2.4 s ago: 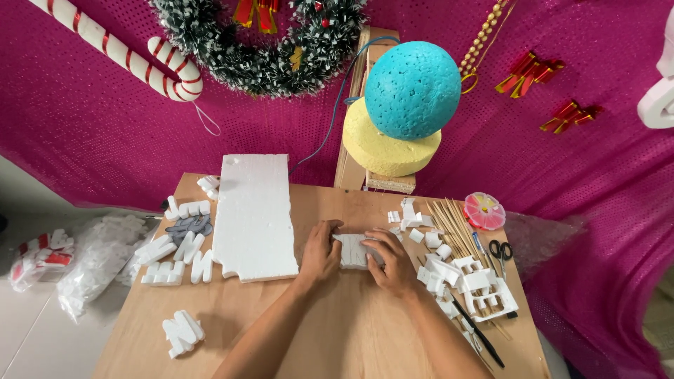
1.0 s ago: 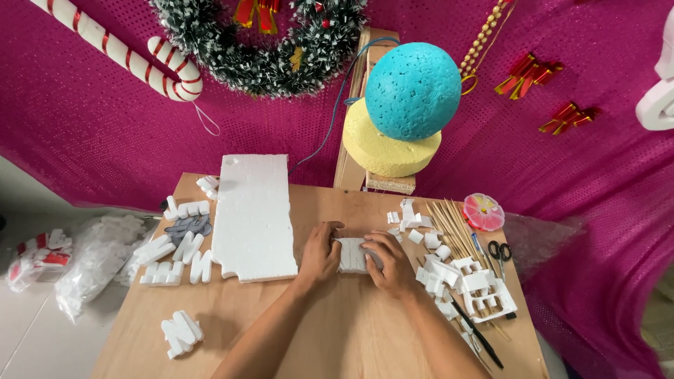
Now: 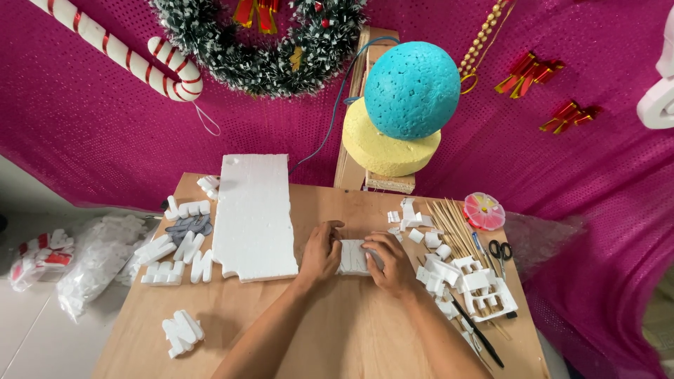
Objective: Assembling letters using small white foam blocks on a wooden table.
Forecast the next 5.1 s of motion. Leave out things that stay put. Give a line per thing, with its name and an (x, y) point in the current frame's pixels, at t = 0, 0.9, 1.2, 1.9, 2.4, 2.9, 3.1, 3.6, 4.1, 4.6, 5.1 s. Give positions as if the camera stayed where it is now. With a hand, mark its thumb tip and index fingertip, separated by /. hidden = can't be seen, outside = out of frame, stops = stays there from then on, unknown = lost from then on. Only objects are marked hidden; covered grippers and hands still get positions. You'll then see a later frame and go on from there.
right hand: (368, 253)/(364, 247) (367, 253)/(363, 248) (367, 254)/(363, 248) (373, 252)/(365, 247) (374, 252)/(366, 248) (374, 253)/(367, 250) (374, 252)/(366, 251) (374, 251)/(367, 252) (376, 250)/(368, 252) (377, 250)/(368, 253) (382, 247)/(370, 252)

